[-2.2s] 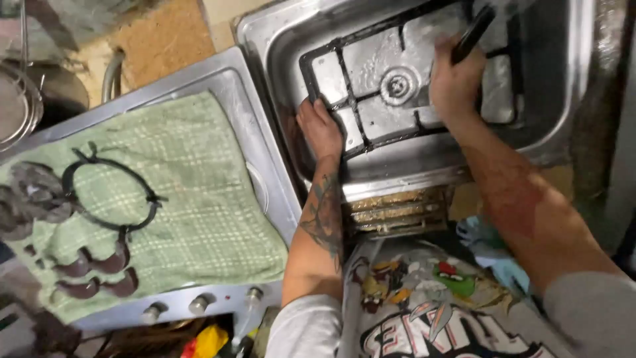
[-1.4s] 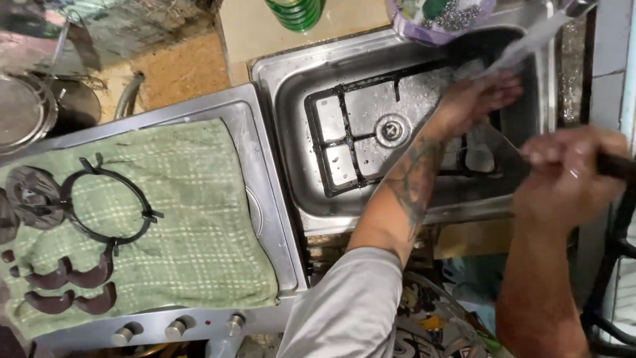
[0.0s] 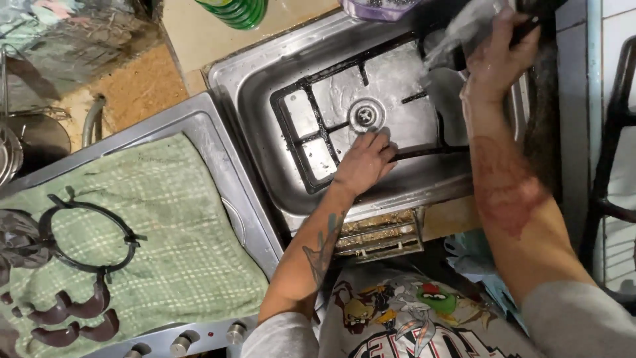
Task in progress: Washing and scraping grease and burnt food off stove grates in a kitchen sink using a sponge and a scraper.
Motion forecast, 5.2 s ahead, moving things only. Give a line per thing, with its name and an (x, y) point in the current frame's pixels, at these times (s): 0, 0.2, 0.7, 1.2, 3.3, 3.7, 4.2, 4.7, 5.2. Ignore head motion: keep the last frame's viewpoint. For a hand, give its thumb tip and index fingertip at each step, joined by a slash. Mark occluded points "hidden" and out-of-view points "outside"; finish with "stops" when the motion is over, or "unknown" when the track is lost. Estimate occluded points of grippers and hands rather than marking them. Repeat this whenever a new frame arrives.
metal scraper with dark handle: (467, 80) (460, 79) (455, 81) (453, 87) (434, 92) (451, 111) (468, 149) (518, 141) (440, 133)
left hand: (395, 163)/(393, 147) (385, 168)/(385, 152) (348, 123)/(342, 116) (346, 123)/(337, 120) (350, 111)/(342, 110) (414, 91)/(415, 77) (444, 68)/(457, 63) (438, 182)/(439, 151) (417, 165)/(404, 138)
right hand: (509, 11)/(505, 21) (504, 17)/(506, 28) (490, 33)/(488, 54) (507, 35)/(497, 51) (437, 51)/(435, 61) (459, 128)/(460, 113) (477, 196)/(489, 160) (497, 194)/(518, 169) (456, 170)/(453, 149)

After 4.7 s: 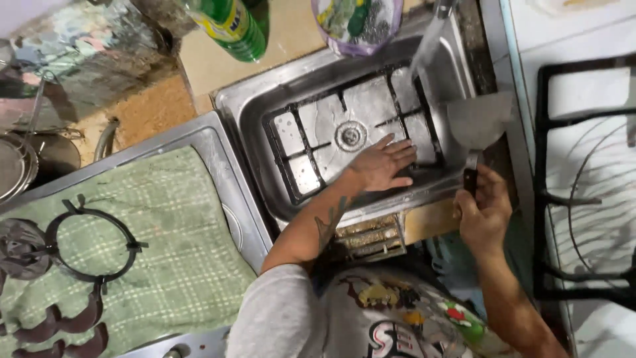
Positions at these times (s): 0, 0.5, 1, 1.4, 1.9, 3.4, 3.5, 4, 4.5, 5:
metal scraper with dark handle: (475, 144) (413, 142) (406, 133) (406, 115) (406, 117) (424, 124) (407, 126) (404, 121) (405, 125) (397, 128)
left hand: (414, 182)/(414, 157) (396, 170)/(384, 149) (396, 170)/(393, 166) (396, 171)/(392, 168) (396, 174)/(391, 171) (388, 122)/(388, 122) (388, 121)/(389, 120) (375, 124)/(380, 124) (363, 151)/(365, 149) (358, 162)/(353, 162)
right hand: (463, 190)/(478, 167) (429, 174)/(426, 156) (424, 166)/(416, 152) (419, 146)/(415, 147) (420, 137)/(421, 142) (443, 141)/(437, 134) (433, 154)/(425, 145) (423, 141)/(423, 131) (436, 128)/(425, 116) (432, 135)/(415, 125)

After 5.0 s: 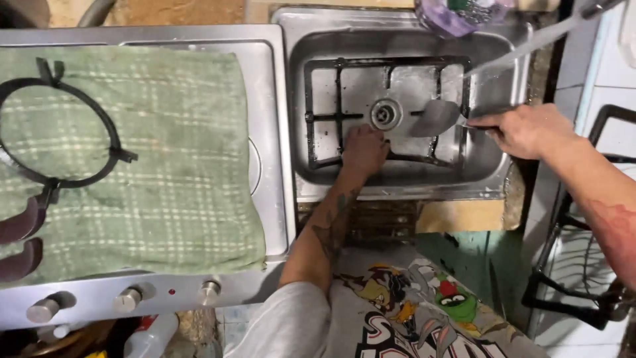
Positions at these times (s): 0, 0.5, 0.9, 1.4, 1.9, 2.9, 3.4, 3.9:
black rectangular stove grate: (388, 112) (385, 114) (381, 112) (385, 113) (376, 119) (387, 110) (390, 115) (393, 108)
metal scraper with dark handle: (454, 120) (467, 114) (488, 128) (479, 161) (496, 164) hidden hidden hidden
steel wool clump with sponge scrap: (475, 9) (475, 9) (475, 9) (475, 9) (475, 9) (475, 9) outside (424, 12)
left hand: (388, 144)/(379, 143) (386, 145)/(379, 138) (413, 153)/(408, 142) (430, 163)/(419, 165) (468, 97)/(470, 93) (337, 121)/(303, 94) (313, 111)/(306, 96) (322, 103)/(315, 85)
right hand: (492, 137)/(472, 123) (498, 134)/(484, 126) (511, 161)/(503, 142) (500, 198)/(490, 176) (498, 191)/(501, 182) outside outside outside

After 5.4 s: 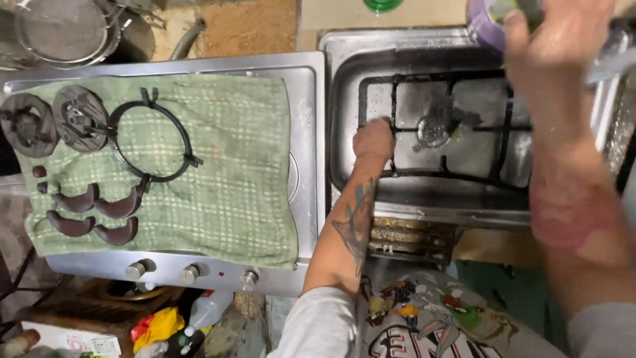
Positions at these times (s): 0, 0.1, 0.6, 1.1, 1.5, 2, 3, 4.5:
black rectangular stove grate: (444, 127) (444, 126) (444, 126) (442, 120) (451, 127) (453, 135) (470, 127) (460, 126)
metal scraper with dark handle: hidden (570, 124) (570, 124) (574, 141) (580, 166) (391, 145) (420, 152) (461, 148)
left hand: (379, 135)/(385, 134) (379, 134)/(386, 134) (385, 138)/(388, 126) (386, 131)/(388, 129) (385, 138)/(378, 142) (370, 128)/(371, 128) (395, 129)/(403, 137) (389, 130)/(404, 141)

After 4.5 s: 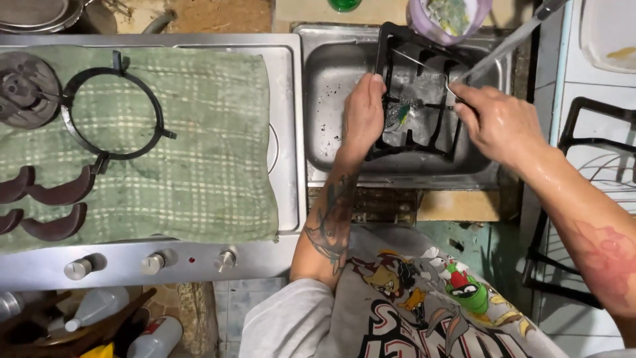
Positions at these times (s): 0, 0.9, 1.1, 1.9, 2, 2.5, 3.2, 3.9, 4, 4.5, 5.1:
black rectangular stove grate: (419, 97) (424, 97) (427, 103) (428, 107) (421, 103) (429, 103) (439, 99) (429, 97) (431, 98) (444, 89) (472, 157)
metal scraper with dark handle: (437, 78) (438, 96) (410, 100) (430, 99) (440, 99) (427, 133) (425, 143) (446, 86) (444, 86) (485, 76) (519, 160)
left hand: (375, 79)/(384, 96) (368, 81)/(377, 98) (368, 83)/(378, 100) (369, 86)/(372, 102) (365, 89)/(368, 104) (364, 82)/(374, 98) (374, 83)/(380, 100) (369, 82)/(379, 101) (369, 81)/(379, 100) (407, 69)/(401, 88) (460, 186)/(457, 195)
right hand: (454, 109)/(451, 87) (445, 133)/(442, 104) (422, 142)/(412, 115) (438, 125)/(431, 106) (448, 136)/(443, 117) (444, 167)/(433, 145) (459, 186)/(446, 173) (465, 100)/(471, 108) (458, 96)/(481, 111) (512, 117)/(497, 99) (572, 200)/(555, 173)

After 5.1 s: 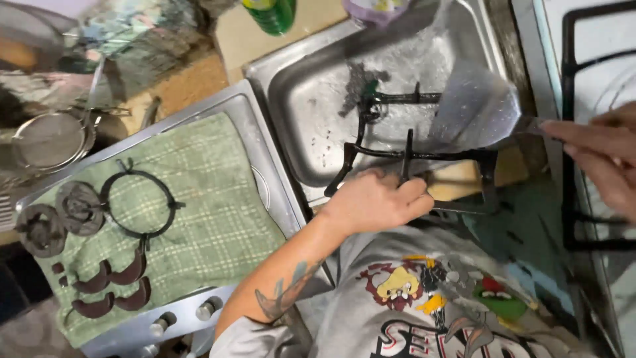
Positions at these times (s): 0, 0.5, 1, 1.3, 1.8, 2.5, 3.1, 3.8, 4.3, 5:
black rectangular stove grate: (417, 151) (423, 150) (425, 138) (435, 136) (452, 127) (452, 114) (410, 122) (406, 125) (428, 126) (415, 126)
metal scraper with dark handle: (502, 117) (485, 159) (484, 152) (490, 150) (505, 157) (561, 108) (453, 116) (468, 134) (465, 105) (466, 141)
left hand: (417, 184)/(413, 197) (431, 186)/(428, 201) (436, 178)/(431, 191) (448, 177)/(437, 187) (465, 171)/(445, 189) (491, 152)/(471, 175) (472, 170)/(466, 169) (447, 166)/(457, 154) (447, 178)/(447, 181) (411, 192)/(412, 193)
right hand: (585, 142)/(552, 117) (560, 187)/(526, 162) (560, 185)/(519, 164) (557, 185)/(521, 167) (571, 202)/(537, 163) (615, 121)/outside (486, 148)/(549, 129) (515, 127)/(555, 137) (581, 125)/(575, 116) (522, 160)/(494, 138)

